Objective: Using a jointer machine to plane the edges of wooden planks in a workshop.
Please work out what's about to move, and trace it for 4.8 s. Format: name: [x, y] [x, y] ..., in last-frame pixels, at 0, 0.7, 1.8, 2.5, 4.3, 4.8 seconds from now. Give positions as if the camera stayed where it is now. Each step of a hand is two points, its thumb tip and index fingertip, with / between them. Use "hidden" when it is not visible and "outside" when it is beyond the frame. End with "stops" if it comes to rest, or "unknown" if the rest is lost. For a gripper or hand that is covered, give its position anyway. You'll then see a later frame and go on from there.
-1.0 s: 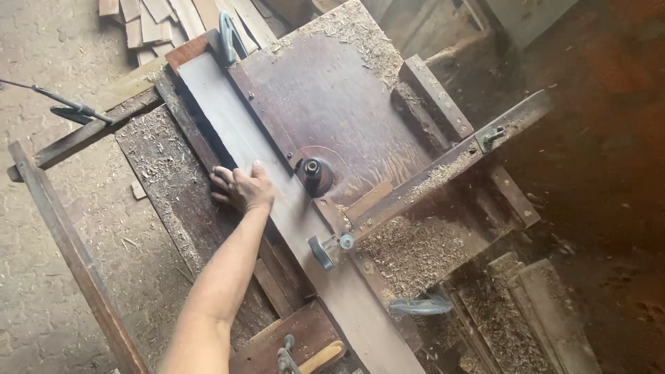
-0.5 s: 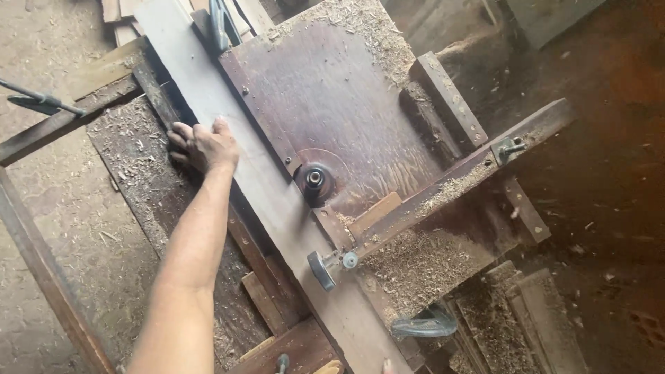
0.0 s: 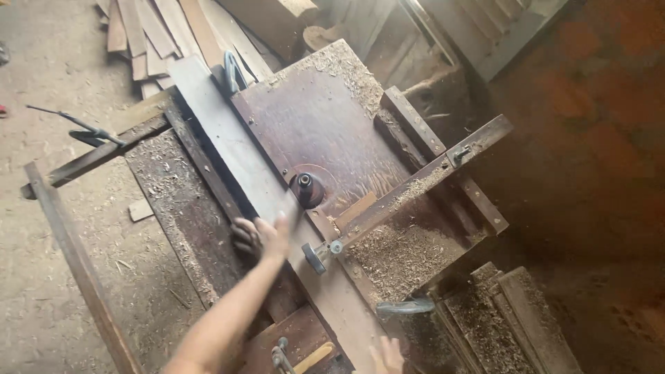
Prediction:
long pale wooden plank: [277, 213] [249, 182] [202, 124] [172, 58] [74, 236] outside
left hand: [278, 211]/[258, 220] [268, 202]/[248, 208] [228, 138]/[211, 147] [229, 138]/[207, 143] unknown
right hand: [356, 362]/[377, 340] [301, 338]/[302, 306] [239, 259]/[247, 222] [204, 199]/[209, 171] [234, 333]/[237, 339] [136, 323]/[134, 303]

